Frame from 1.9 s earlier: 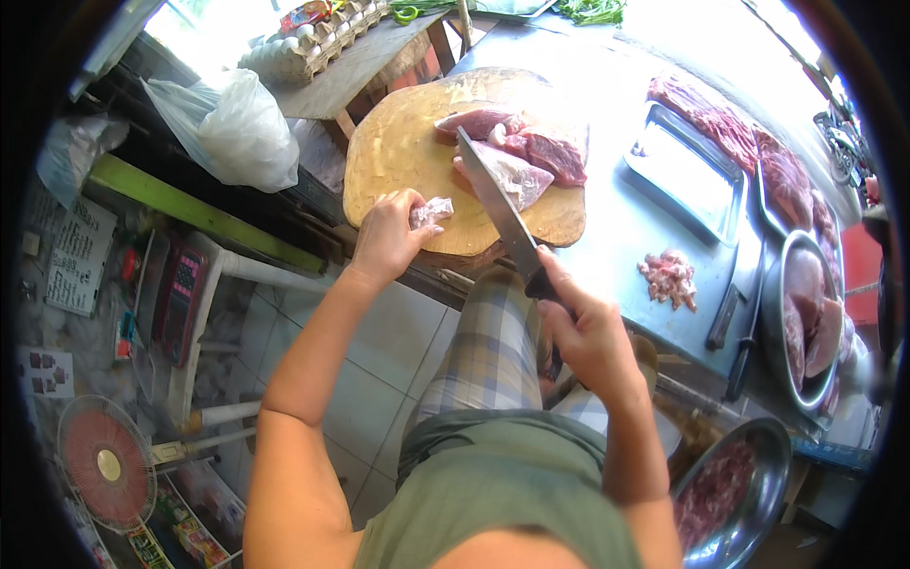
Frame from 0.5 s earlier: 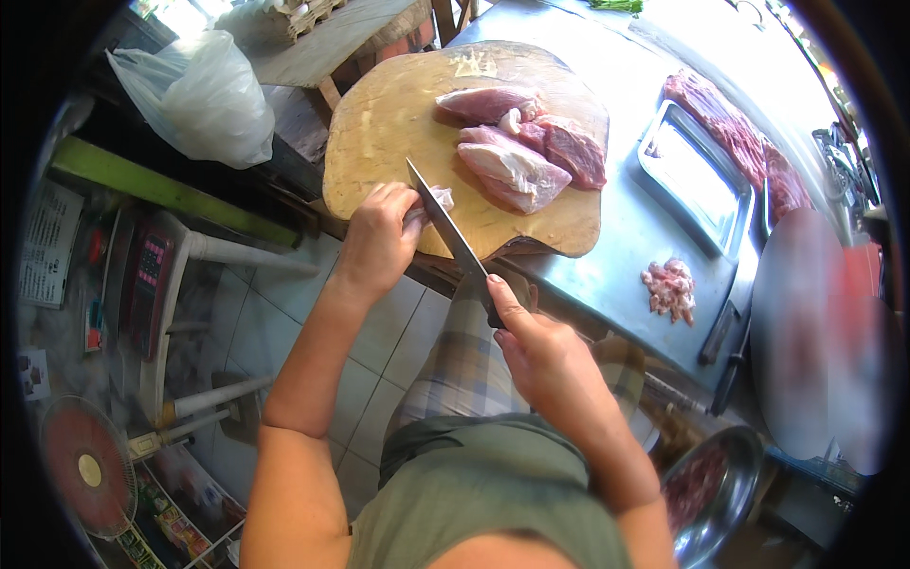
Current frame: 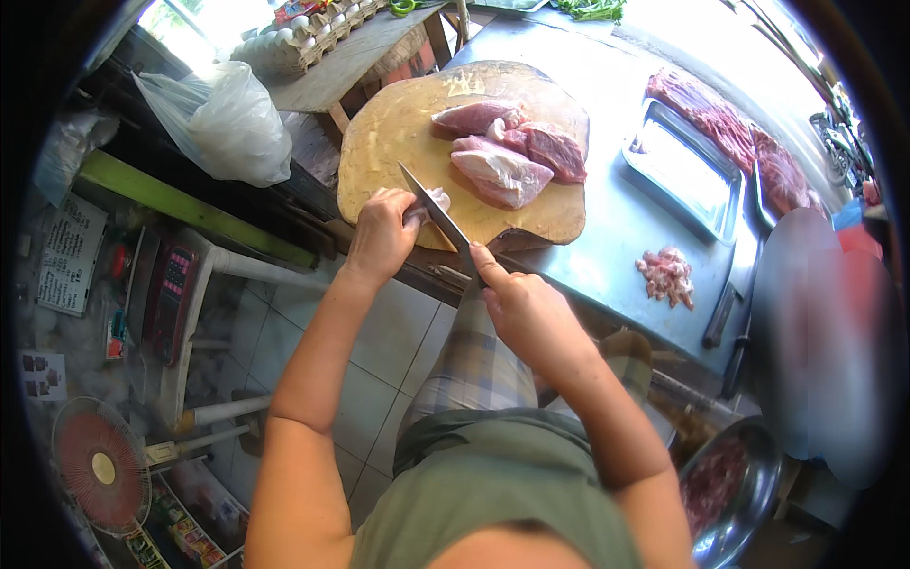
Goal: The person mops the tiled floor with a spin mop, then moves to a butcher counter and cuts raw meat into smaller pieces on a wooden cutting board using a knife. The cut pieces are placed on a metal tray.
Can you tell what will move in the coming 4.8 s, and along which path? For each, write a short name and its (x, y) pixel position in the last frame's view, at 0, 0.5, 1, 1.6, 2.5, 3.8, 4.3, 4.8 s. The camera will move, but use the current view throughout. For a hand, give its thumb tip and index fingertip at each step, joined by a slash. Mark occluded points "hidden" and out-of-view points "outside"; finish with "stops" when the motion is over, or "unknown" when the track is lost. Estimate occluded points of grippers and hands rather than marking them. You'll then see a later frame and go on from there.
large black-handled knife: (448, 228) (445, 227) (653, 310) (725, 352) (629, 259) (629, 255) (609, 258) (602, 254)
small fatty meat scrap: (429, 205) (420, 200) (417, 167) (658, 138) (654, 146) stops
left hand: (418, 212)/(411, 208) (409, 222)/(407, 213) (437, 184)/(436, 166) (670, 157)/(666, 144) (495, 148)/(490, 151) (500, 159)/(489, 165) (493, 156)/(488, 154) (499, 159)/(496, 157)
right hand: (498, 297)/(482, 248) (484, 282)/(471, 241) (644, 373)/(662, 333) (691, 418)/(719, 388) (622, 320)/(645, 285) (622, 311)/(641, 279) (609, 315)/(628, 280) (604, 317)/(621, 284)

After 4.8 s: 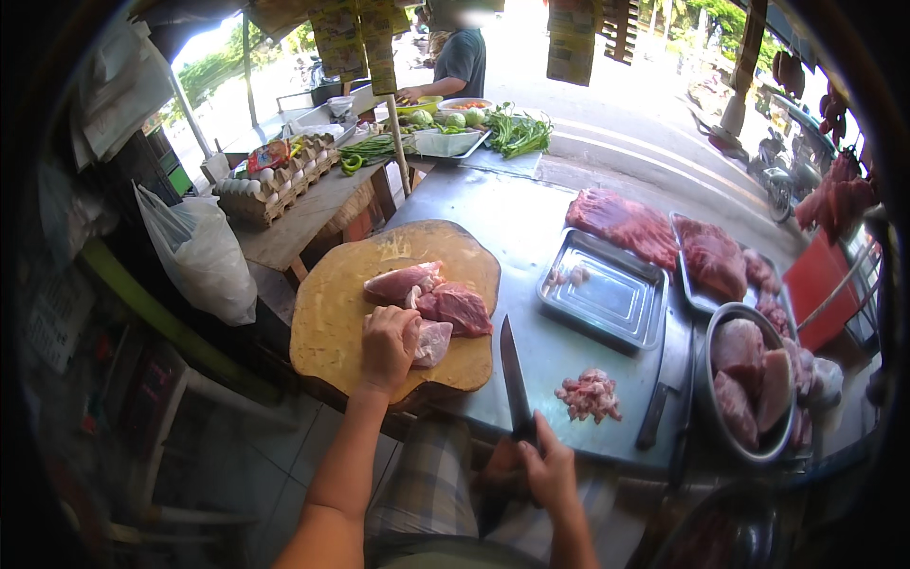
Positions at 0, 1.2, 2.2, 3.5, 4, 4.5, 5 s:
large black-handled knife: (516, 390) (506, 401) (501, 405) stops
right hand: (522, 444)/(538, 413) (514, 448)/(526, 416) (511, 448)/(523, 416) (496, 451)/(512, 416) (496, 453)/(512, 419) (499, 454)/(514, 419) (504, 449)/(519, 415)

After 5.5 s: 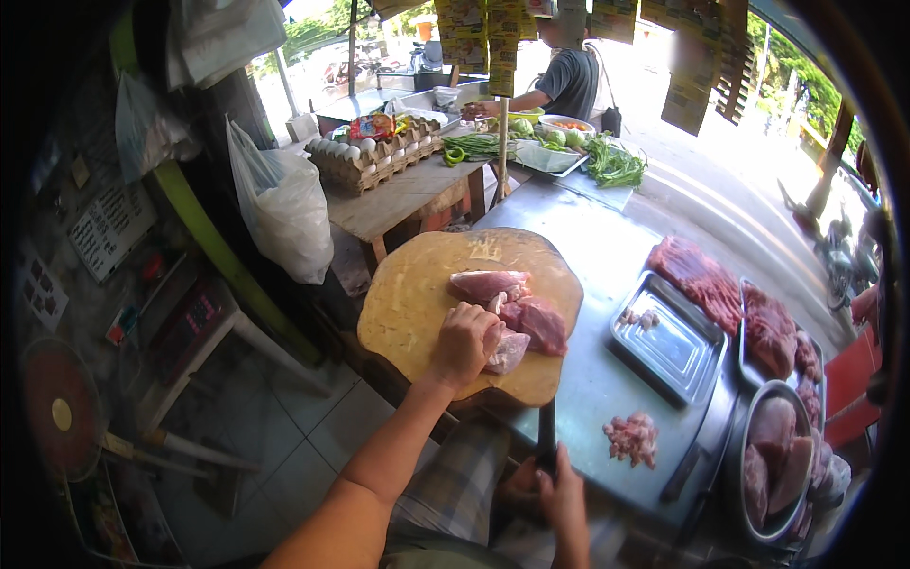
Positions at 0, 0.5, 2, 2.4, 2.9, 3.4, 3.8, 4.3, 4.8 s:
right hand: (540, 471)/(563, 441) (536, 473)/(561, 442) (536, 474)/(561, 442) (536, 476)/(561, 443) (537, 474)/(561, 441) (534, 475)/(559, 442) (522, 473)/(549, 442) (517, 470)/(544, 441) (532, 471)/(556, 438)

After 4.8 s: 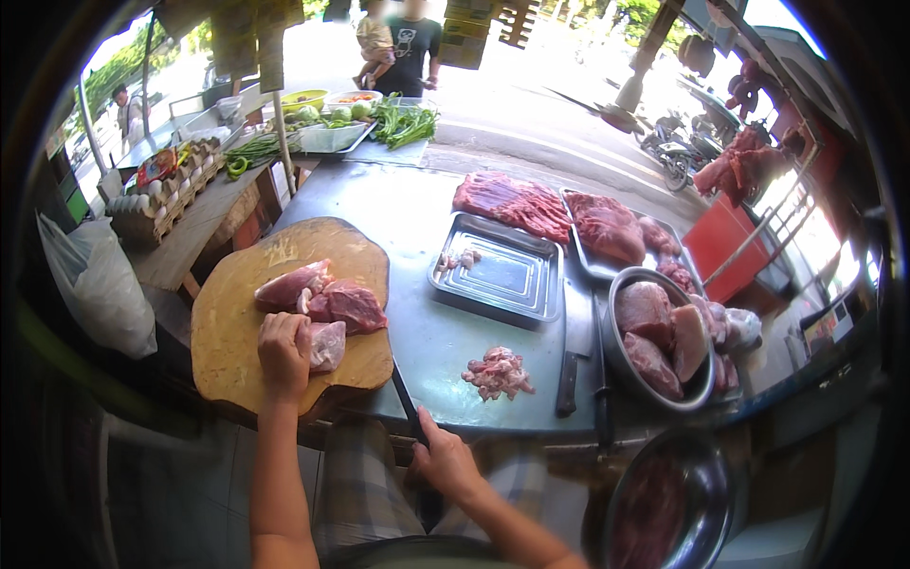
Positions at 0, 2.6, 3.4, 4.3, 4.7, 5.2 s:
large black-handled knife: (407, 403) (421, 363) stops
red onion and garlic bulb: hidden (405, 247) (405, 247) (287, 252) (271, 327) (274, 356)
right hand: (417, 446)/(423, 406) (777, 396)/(792, 371) (406, 254)/(395, 228) (281, 259)/(259, 212) (259, 345)/(241, 300) (267, 374)/(254, 331)

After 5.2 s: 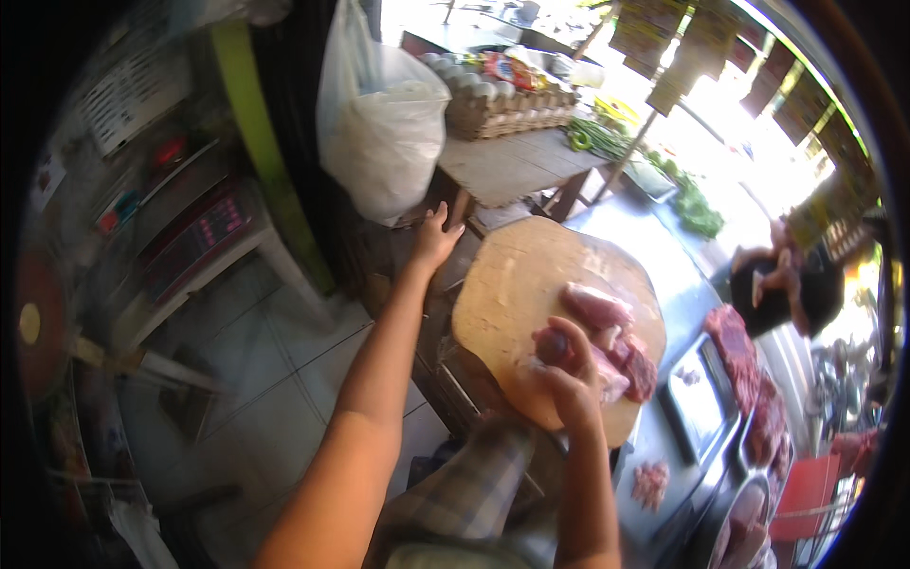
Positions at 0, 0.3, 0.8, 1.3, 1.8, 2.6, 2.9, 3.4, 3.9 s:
red onion and garlic bulb: (546, 353) (519, 295) (297, 251) (199, 181) (196, 190) (206, 184) (219, 157) (496, 285) (634, 416)
left hand: (463, 224)/(441, 201) (482, 280)/(491, 250) (290, 237)/(299, 237) (207, 189)/(200, 166) (138, 288)/(136, 279) (220, 174)/(201, 170) (240, 150)/(222, 151) (510, 303)/(492, 268) (625, 456)/(679, 363)
right hand: (540, 369)/(552, 320) (505, 309)/(518, 264) (462, 287)/(462, 256) (466, 284)/(470, 271) (468, 285)/(471, 271) (473, 285)/(476, 272) (469, 284)/(471, 272) (505, 255)/(491, 249) (658, 361)/(625, 341)

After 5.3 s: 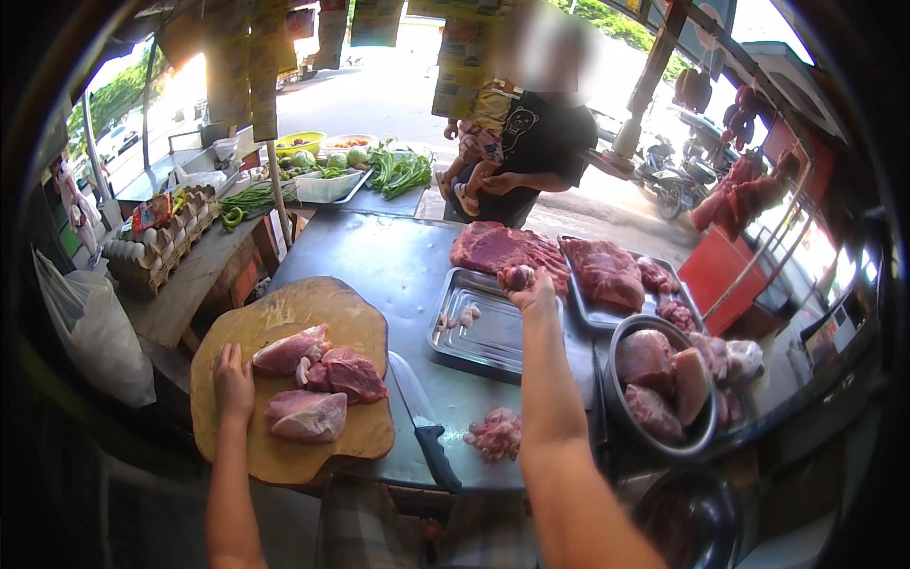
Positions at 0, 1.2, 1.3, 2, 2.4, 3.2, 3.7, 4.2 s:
red onion and garlic bulb: (518, 277) (495, 266) (502, 248) stops
right hand: (543, 270)/(519, 266) (488, 254)/(495, 251) (492, 247)/(509, 237) (520, 237)/(521, 237) (436, 275)/(431, 273) (434, 442)/(430, 432) (435, 452)/(430, 440) (459, 459)/(448, 448)

